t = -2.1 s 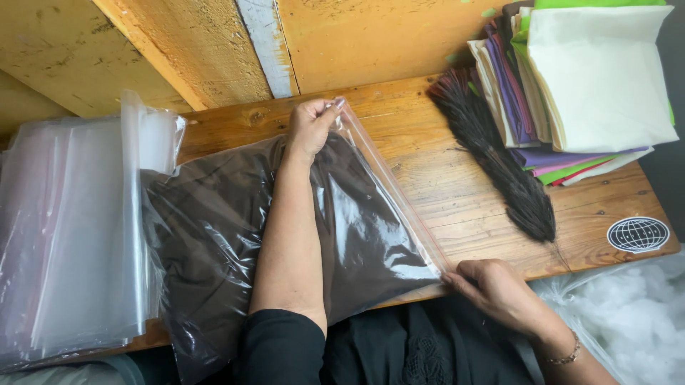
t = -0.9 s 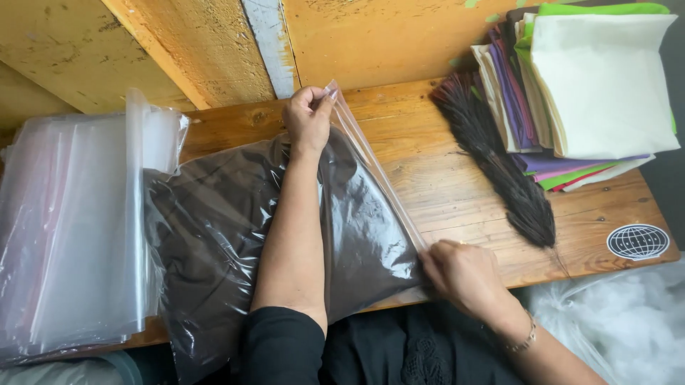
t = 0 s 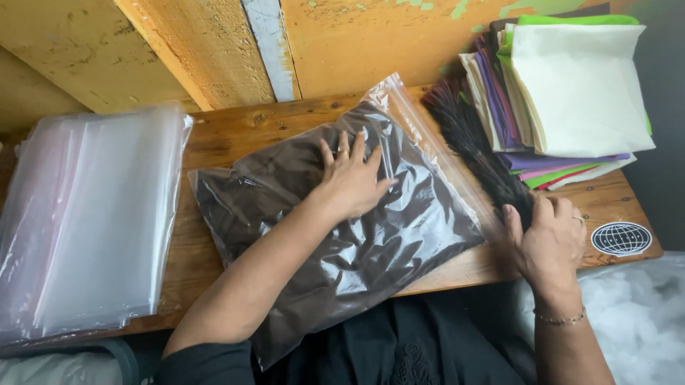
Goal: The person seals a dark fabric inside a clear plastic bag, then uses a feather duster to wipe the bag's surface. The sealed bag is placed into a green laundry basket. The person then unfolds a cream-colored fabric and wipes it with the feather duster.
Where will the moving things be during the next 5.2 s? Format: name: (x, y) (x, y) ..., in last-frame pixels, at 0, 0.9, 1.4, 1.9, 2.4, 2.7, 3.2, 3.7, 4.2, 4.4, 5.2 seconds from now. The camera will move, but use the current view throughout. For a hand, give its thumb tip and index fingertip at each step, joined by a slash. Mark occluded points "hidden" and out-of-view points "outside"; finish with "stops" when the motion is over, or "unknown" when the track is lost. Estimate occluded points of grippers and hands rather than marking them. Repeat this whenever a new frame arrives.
clear zip bag with dark brown fabric: (337, 219) (317, 219) (338, 209) (340, 204) (350, 194) (339, 203) (340, 194) (339, 195) (353, 189) (347, 176) (339, 180)
dark feather duster: (487, 158) (388, 169) (328, 200) (287, 243) (297, 220) (433, 138) (437, 155) (450, 160) (438, 263) (416, 216) (430, 177)
left hand: (398, 178)/(379, 144) (330, 263)/(309, 220) (326, 238)/(312, 212) (316, 275)/(306, 285) (324, 244)/(315, 212) (323, 242)/(299, 202) (324, 217)/(316, 179) (318, 207)/(310, 197) (328, 131)/(308, 124) (351, 116)/(336, 106) (350, 209)/(331, 177)
right hand: (509, 208)/(534, 195) (451, 223)/(439, 199) (397, 259)/(386, 239) (368, 288)/(352, 262) (380, 269)/(370, 249) (467, 198)/(471, 192) (470, 221)/(473, 211) (480, 229)/(486, 222) (534, 325)/(511, 298) (484, 283)/(479, 260) (486, 280)/(482, 250)

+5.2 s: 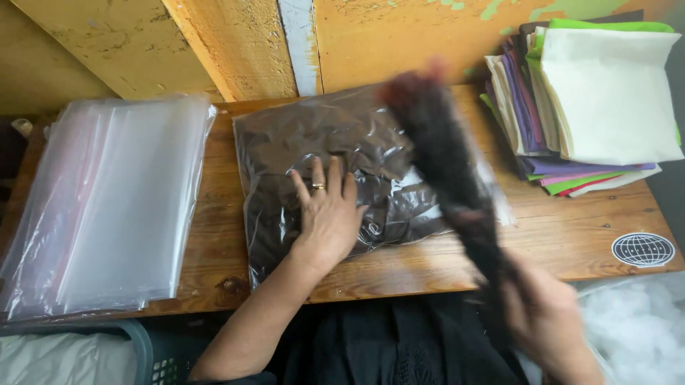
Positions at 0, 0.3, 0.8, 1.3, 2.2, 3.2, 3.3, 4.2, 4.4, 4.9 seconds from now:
clear zip bag with dark brown fabric: (359, 176) (354, 175) (354, 172) (358, 180) (356, 181) (358, 192) (362, 192) (344, 201) (348, 204) (353, 215)
dark feather duster: (452, 176) (383, 166) (289, 214) (343, 174) (436, 136) (304, 219) (327, 187) (452, 121) (426, 105) (338, 117)
left hand: (368, 206)/(350, 174) (361, 222)/(338, 184) (357, 227)/(344, 187) (354, 223)/(327, 189) (342, 239)/(323, 205) (341, 219)/(312, 185) (340, 222)/(312, 189) (333, 235)/(317, 203) (354, 247)/(331, 207) (370, 267)/(334, 221)
right hand: (505, 281)/(501, 251) (440, 235)/(432, 207) (361, 246)/(341, 225) (411, 250)/(394, 217) (477, 198)/(476, 191) (388, 267)/(366, 241) (400, 235)/(383, 212) (457, 180)/(470, 173) (455, 162)/(457, 166) (457, 152)/(436, 135)

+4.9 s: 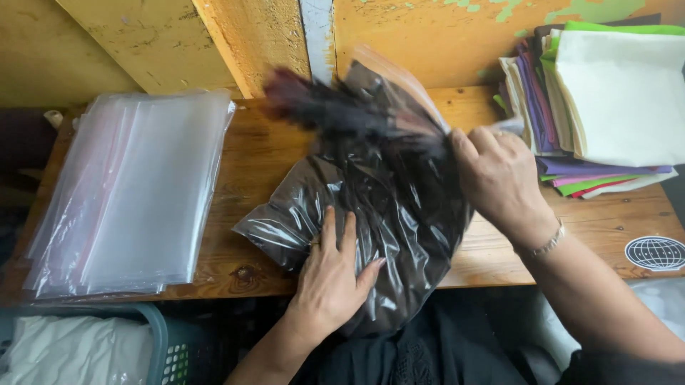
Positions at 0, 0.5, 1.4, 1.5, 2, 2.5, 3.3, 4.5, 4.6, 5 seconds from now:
clear zip bag with dark brown fabric: (369, 209) (373, 184) (381, 189) (380, 189) (381, 189) (383, 184) (382, 182) (380, 182) stops
dark feather duster: (359, 112) (349, 190) (475, 146) (418, 148) (469, 145) (479, 150) (321, 202) (343, 201) (361, 204) (471, 152)
left hand: (383, 260)/(350, 213) (360, 208)/(327, 170) (374, 221)/(340, 191) (376, 220)/(341, 190) (372, 219)/(339, 192) (366, 231)/(337, 198) (365, 234)/(352, 232) (348, 228)/(339, 201) (346, 232)/(337, 201) (332, 194)/(286, 175)
right hand: (474, 150)/(454, 133) (416, 250)/(402, 226) (485, 205)/(486, 194) (448, 220)/(442, 189) (480, 210)/(481, 182) (492, 214)/(490, 185) (390, 256)/(374, 232) (415, 274)/(398, 244) (432, 272)/(415, 239) (493, 223)/(493, 200)

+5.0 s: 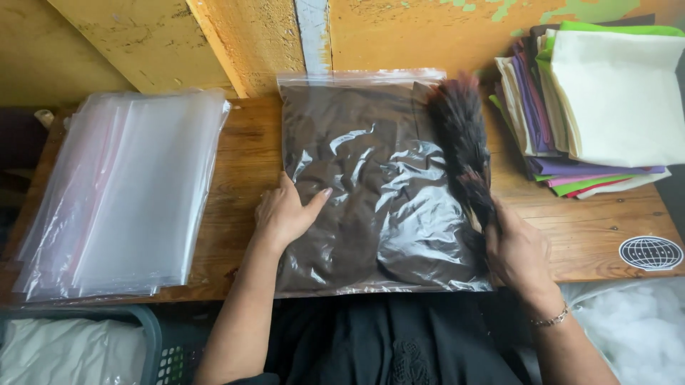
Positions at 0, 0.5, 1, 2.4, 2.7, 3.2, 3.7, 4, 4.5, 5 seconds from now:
clear zip bag with dark brown fabric: (377, 187) (373, 173) (455, 62) (387, 184) (398, 176) (396, 181) (401, 182) (403, 182) (401, 182) (398, 185)
dark feather duster: (468, 152) (521, 144) (660, 161) (449, 126) (324, 233) (358, 174) (319, 191) (309, 174) (332, 188) (380, 184)
left hand: (328, 193)/(283, 175) (328, 154)/(324, 143) (451, 127)/(448, 127) (402, 255)/(402, 215) (407, 278)/(400, 215) (391, 232)/(377, 212) (381, 235)/(376, 196) (383, 232)/(375, 195) (385, 235)/(380, 202) (384, 234)/(375, 189)
right hand: (490, 223)/(489, 200) (537, 225)/(538, 199) (637, 222)/(649, 197) (481, 185)/(476, 166) (402, 267)/(379, 242) (428, 231)/(410, 211) (385, 220)/(372, 204) (370, 213)/(351, 197) (393, 247)/(384, 214) (441, 267)/(425, 228)

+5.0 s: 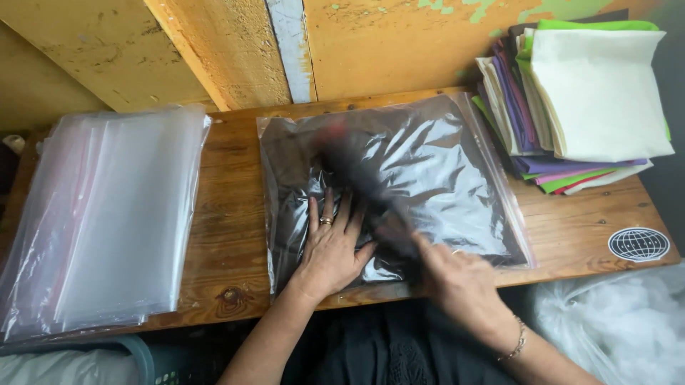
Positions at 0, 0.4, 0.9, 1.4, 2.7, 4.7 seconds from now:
clear zip bag with dark brown fabric: (387, 192) (370, 199) (372, 199) (367, 201) (346, 215) (146, 316)
dark feather duster: (369, 192) (468, 165) (467, 146) (408, 147) (485, 165) hidden
left hand: (377, 243)/(365, 198) (364, 248)/(348, 206) (368, 247)/(353, 203) (361, 249)/(343, 207) (324, 265)/(299, 233) outside
right hand: (435, 272)/(417, 234) (488, 228)/(484, 201) (492, 208)/(488, 188) (450, 201)/(443, 180) (426, 224)/(449, 211) (239, 257)/(206, 231)

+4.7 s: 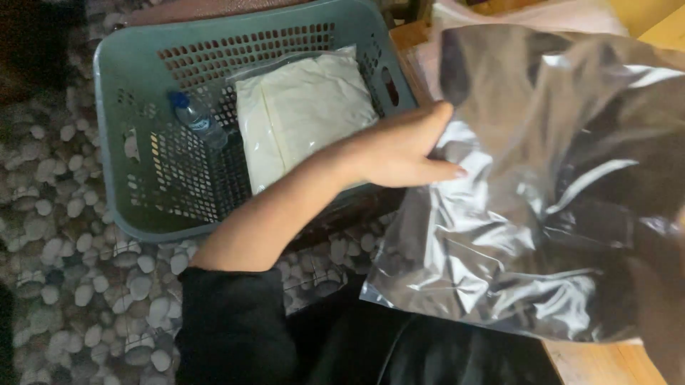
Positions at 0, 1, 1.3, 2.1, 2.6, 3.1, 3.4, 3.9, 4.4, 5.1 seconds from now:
clear zip bag with dark brown fabric: (551, 187) (308, 121) (312, 119) (310, 122) (314, 122) (317, 119) (316, 123) (314, 119) (319, 122) (322, 144)
left hand: (461, 178)/(443, 151) (276, 128)/(248, 114) (268, 133)/(252, 103) (372, 80)/(362, 61) (331, 69)/(320, 60) (320, 67)/(297, 56) (323, 115)/(304, 97) (373, 157)/(371, 166) (344, 216)/(344, 177) (326, 243)/(326, 243)
right hand: (612, 246)/(643, 208) (363, 154)/(374, 121) (354, 155)/(368, 129) (341, 181)/(362, 168) (343, 183)/(364, 166) (347, 184)/(367, 166) (364, 204)/(362, 178) (373, 199)/(376, 190) (374, 189)/(376, 194) (393, 218)/(392, 234)

